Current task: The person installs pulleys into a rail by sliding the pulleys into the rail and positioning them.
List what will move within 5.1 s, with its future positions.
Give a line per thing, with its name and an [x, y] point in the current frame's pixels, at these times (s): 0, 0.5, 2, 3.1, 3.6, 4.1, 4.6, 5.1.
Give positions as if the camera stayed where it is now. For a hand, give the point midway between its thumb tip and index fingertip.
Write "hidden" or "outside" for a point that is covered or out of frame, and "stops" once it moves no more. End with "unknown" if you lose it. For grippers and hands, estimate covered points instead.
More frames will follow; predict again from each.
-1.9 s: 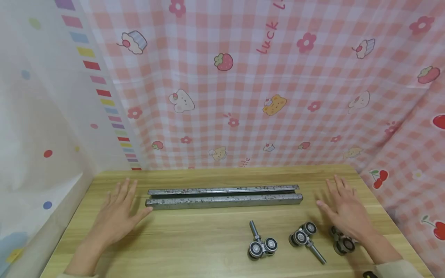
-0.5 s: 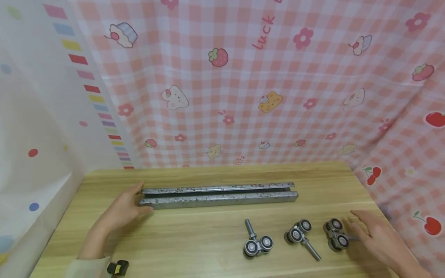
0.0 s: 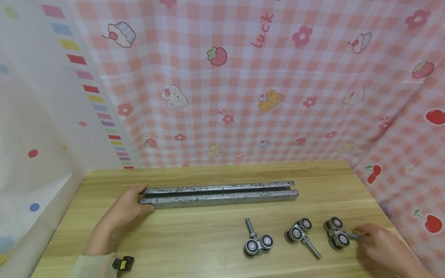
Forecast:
metal four-wheel pulley with bolt: [338, 233] hidden [333, 232] [323, 230] [322, 227] [320, 221] [318, 215] [316, 208]

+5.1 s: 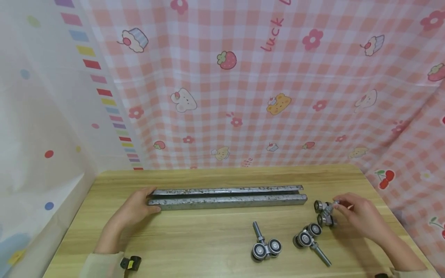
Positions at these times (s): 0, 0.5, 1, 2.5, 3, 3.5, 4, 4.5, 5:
metal four-wheel pulley with bolt: [325, 213] [324, 206] [323, 200] [325, 194] [325, 194] [324, 194] [322, 195] [318, 195] [315, 195]
right hand: [327, 200] [325, 193] [324, 187] [326, 182] [326, 182] [325, 182] [323, 182] [318, 182] [315, 182]

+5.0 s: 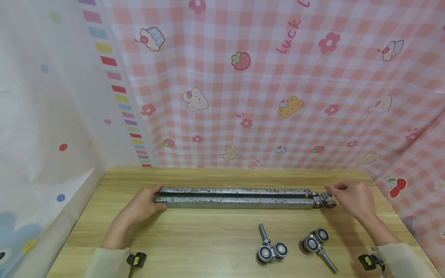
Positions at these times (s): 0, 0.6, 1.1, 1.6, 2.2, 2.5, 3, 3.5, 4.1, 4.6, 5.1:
metal four-wheel pulley with bolt: [323, 199] [319, 199] [317, 199] [313, 197] [307, 197] [304, 196] [299, 196] [293, 196] [286, 196] [280, 196] [274, 196]
right hand: [323, 186] [319, 186] [316, 187] [312, 186] [305, 187] [302, 187] [294, 187] [289, 189] [283, 188] [277, 189] [271, 190]

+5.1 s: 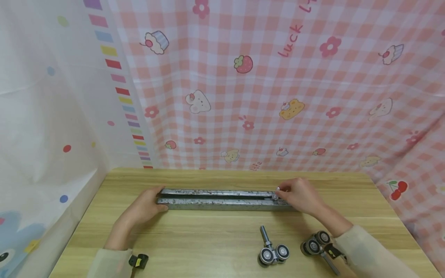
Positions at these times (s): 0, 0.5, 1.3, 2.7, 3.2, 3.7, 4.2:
metal four-wheel pulley with bolt: [275, 198] [270, 198] [261, 197] [243, 197] [237, 197] [228, 196] [218, 196]
right hand: [273, 192] [267, 190] [258, 190] [241, 189] [234, 189] [226, 189] [216, 189]

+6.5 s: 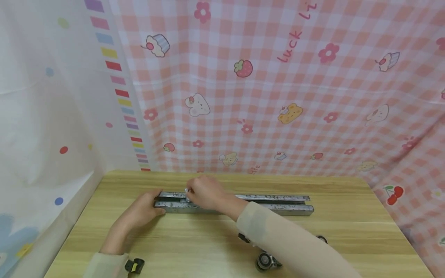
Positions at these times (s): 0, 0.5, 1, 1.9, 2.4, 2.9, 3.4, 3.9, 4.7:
right hand: [188, 192] [186, 192] [183, 191] [182, 190] [194, 185] [224, 184] [265, 191] [300, 210] [319, 247]

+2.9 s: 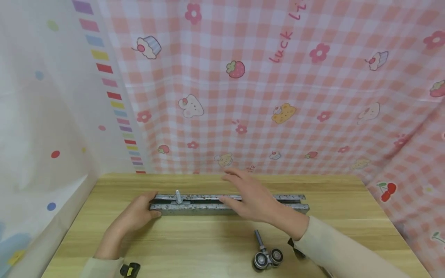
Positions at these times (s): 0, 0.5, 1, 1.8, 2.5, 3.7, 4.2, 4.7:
metal four-wheel pulley with bolt: [312, 243] [312, 243] [312, 243] [312, 243] [317, 251] [315, 248] [312, 245] [306, 240]
right hand: [219, 185] [259, 191] [294, 209] [315, 245] [313, 265] [317, 263] [317, 254] [311, 241]

